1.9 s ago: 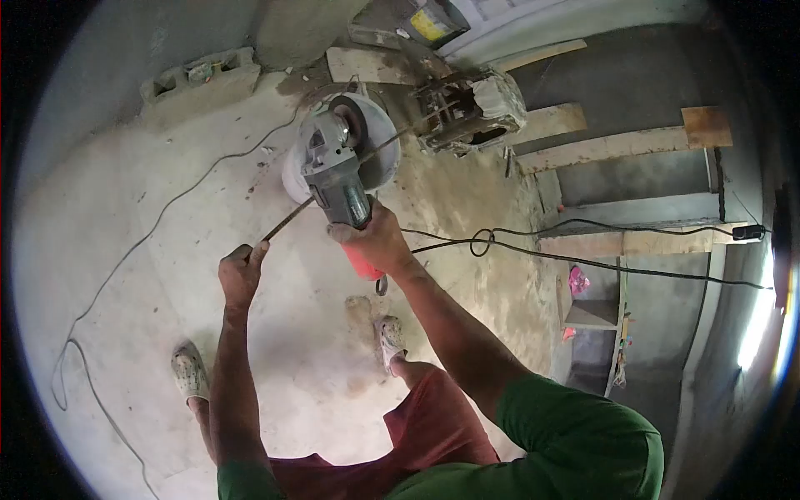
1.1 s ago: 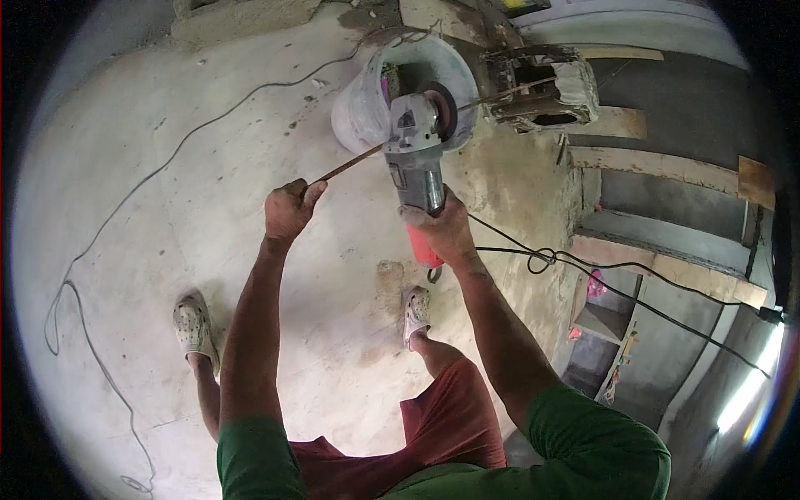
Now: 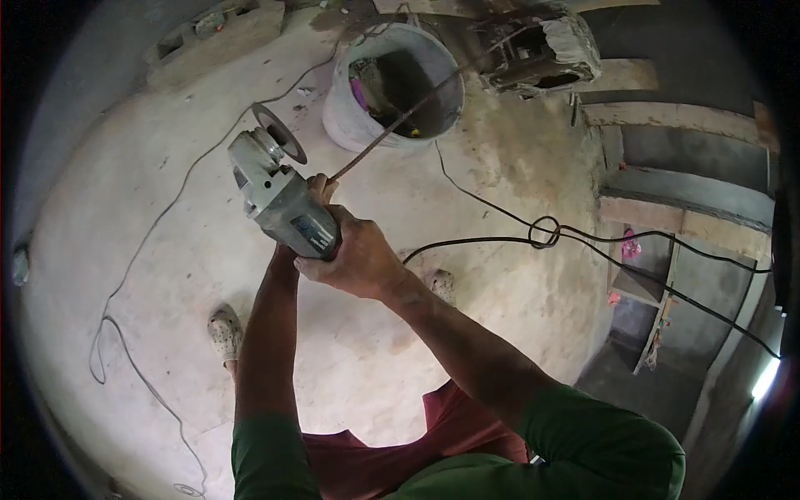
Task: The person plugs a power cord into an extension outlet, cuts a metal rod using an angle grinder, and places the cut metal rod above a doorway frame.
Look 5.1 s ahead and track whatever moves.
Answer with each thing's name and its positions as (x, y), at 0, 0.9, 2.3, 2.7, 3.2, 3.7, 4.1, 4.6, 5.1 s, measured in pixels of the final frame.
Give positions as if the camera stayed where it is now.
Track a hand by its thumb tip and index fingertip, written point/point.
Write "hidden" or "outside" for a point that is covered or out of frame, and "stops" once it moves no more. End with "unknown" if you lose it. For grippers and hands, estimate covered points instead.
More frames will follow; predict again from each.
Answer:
grey and red angle grinder: (288, 206) (346, 191) (358, 185) (361, 186) stops
right hand: (305, 261)/(323, 221) (353, 230)/(374, 198) (366, 224)/(385, 198) stops

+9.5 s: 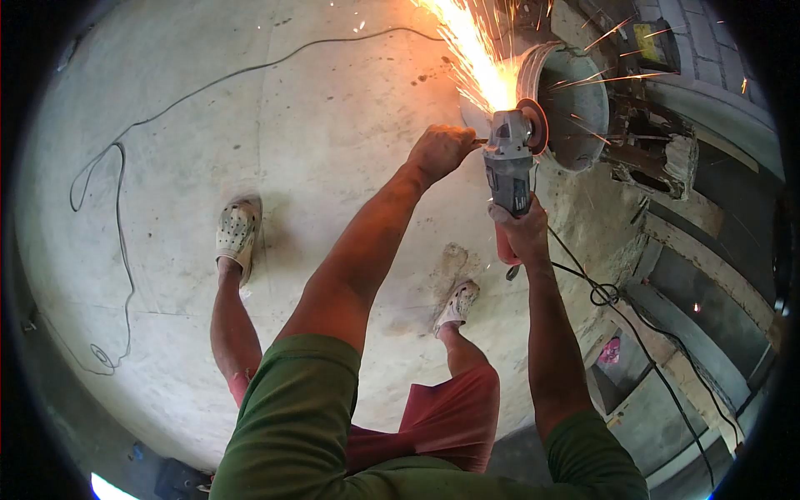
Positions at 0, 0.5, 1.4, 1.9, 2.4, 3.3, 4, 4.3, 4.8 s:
grey and red angle grinder: (511, 179) (510, 178) (510, 177) (510, 176) (510, 177) (510, 176) (511, 177) (520, 178) (566, 184)
long metal rod: (590, 134) (590, 134) (590, 134) (591, 134) (592, 134) (592, 135) (593, 137) (593, 137) (561, 139)
right hand: (492, 209)/(512, 199) (492, 208)/(511, 196) (493, 206)/(513, 197) (492, 205)/(512, 194) (493, 206)/(513, 198) (492, 206)/(513, 196) (493, 206)/(512, 197) (498, 209)/(519, 195) (537, 211)/(547, 200)

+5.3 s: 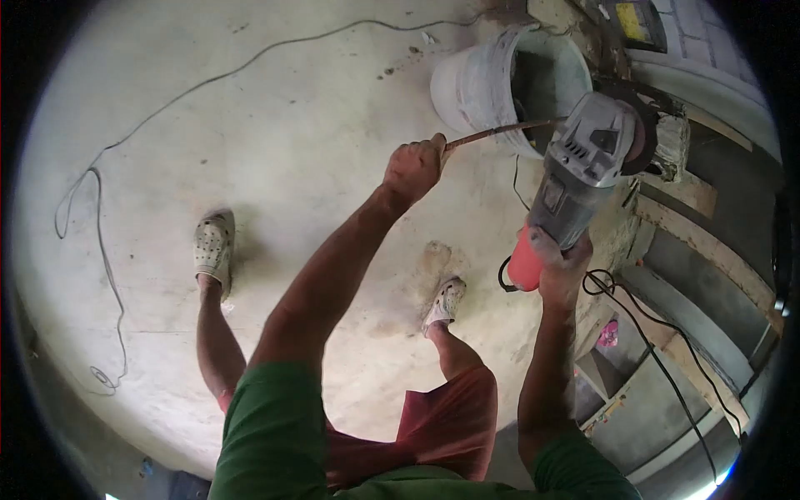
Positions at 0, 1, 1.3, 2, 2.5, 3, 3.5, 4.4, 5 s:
grey and red angle grinder: (575, 190) (417, 266) (375, 246) (366, 163) (388, 145) (390, 155) stops
long metal rod: (544, 122) (469, 152) stops
short bent metal rod piece: (444, 147) (296, 164) stops
left hand: (448, 152)/(437, 150) (402, 318)/(414, 292) (369, 298)/(392, 256) (340, 335)/(330, 312) (339, 296)/(327, 271) (341, 290)/(329, 267) (344, 288)/(333, 266) (350, 288)/(340, 268) (358, 296)/(345, 278)
right hand: (534, 231)/(548, 210) (417, 360)/(410, 312) (373, 311)/(393, 266) (369, 199)/(391, 182) (389, 170)/(410, 155) (391, 176)/(409, 159) (389, 177)/(409, 161) (408, 167)/(426, 159) (451, 157)/(453, 162)

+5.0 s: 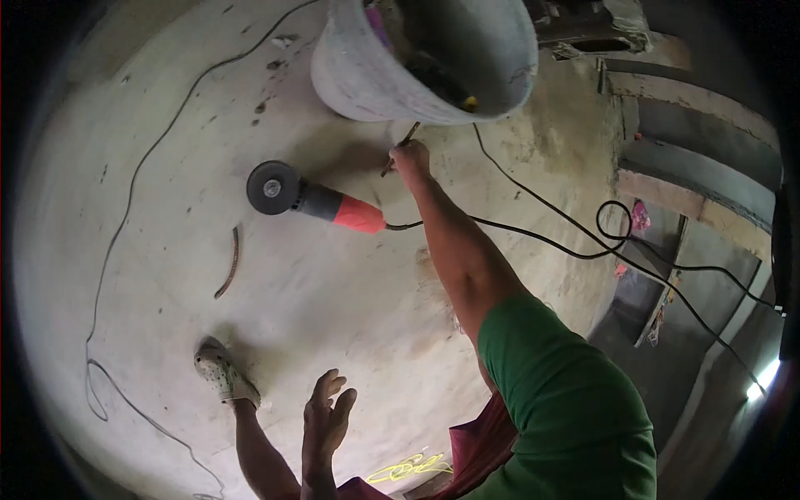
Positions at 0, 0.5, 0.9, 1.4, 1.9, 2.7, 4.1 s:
long metal rod: (411, 134) (544, 64) (650, 216) outside (565, 476) (647, 358) (680, 209)
left hand: (354, 393)/(335, 373) (373, 429)/(350, 404) outside unknown
right hand: (390, 150)/(396, 154) (526, 126)/(527, 133) (627, 399)/(607, 419) outside (578, 494)/(569, 493) (657, 378)/(646, 386) (699, 230)/(695, 237)

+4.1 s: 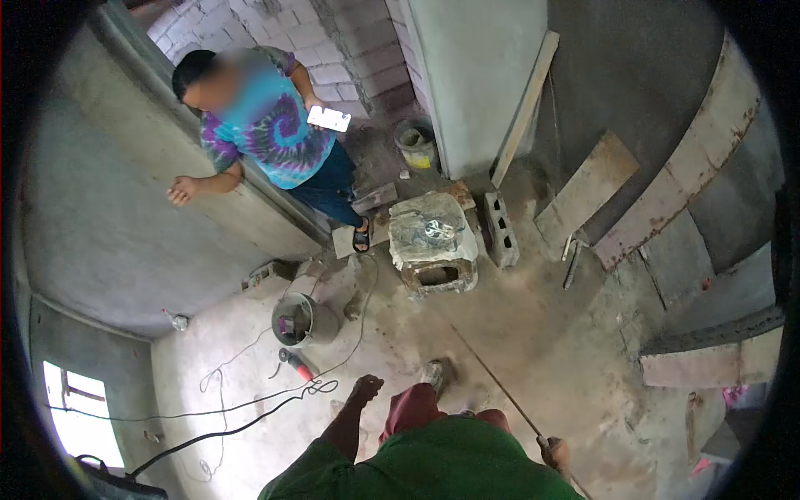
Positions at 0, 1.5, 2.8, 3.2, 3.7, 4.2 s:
long metal rod: (521, 412) (468, 140) outside hidden hidden hidden
left hand: (383, 378)/(380, 384) (405, 334)/(411, 327) outside unknown
right hand: (539, 440)/(547, 450) (524, 206)/(527, 203) outside unknown

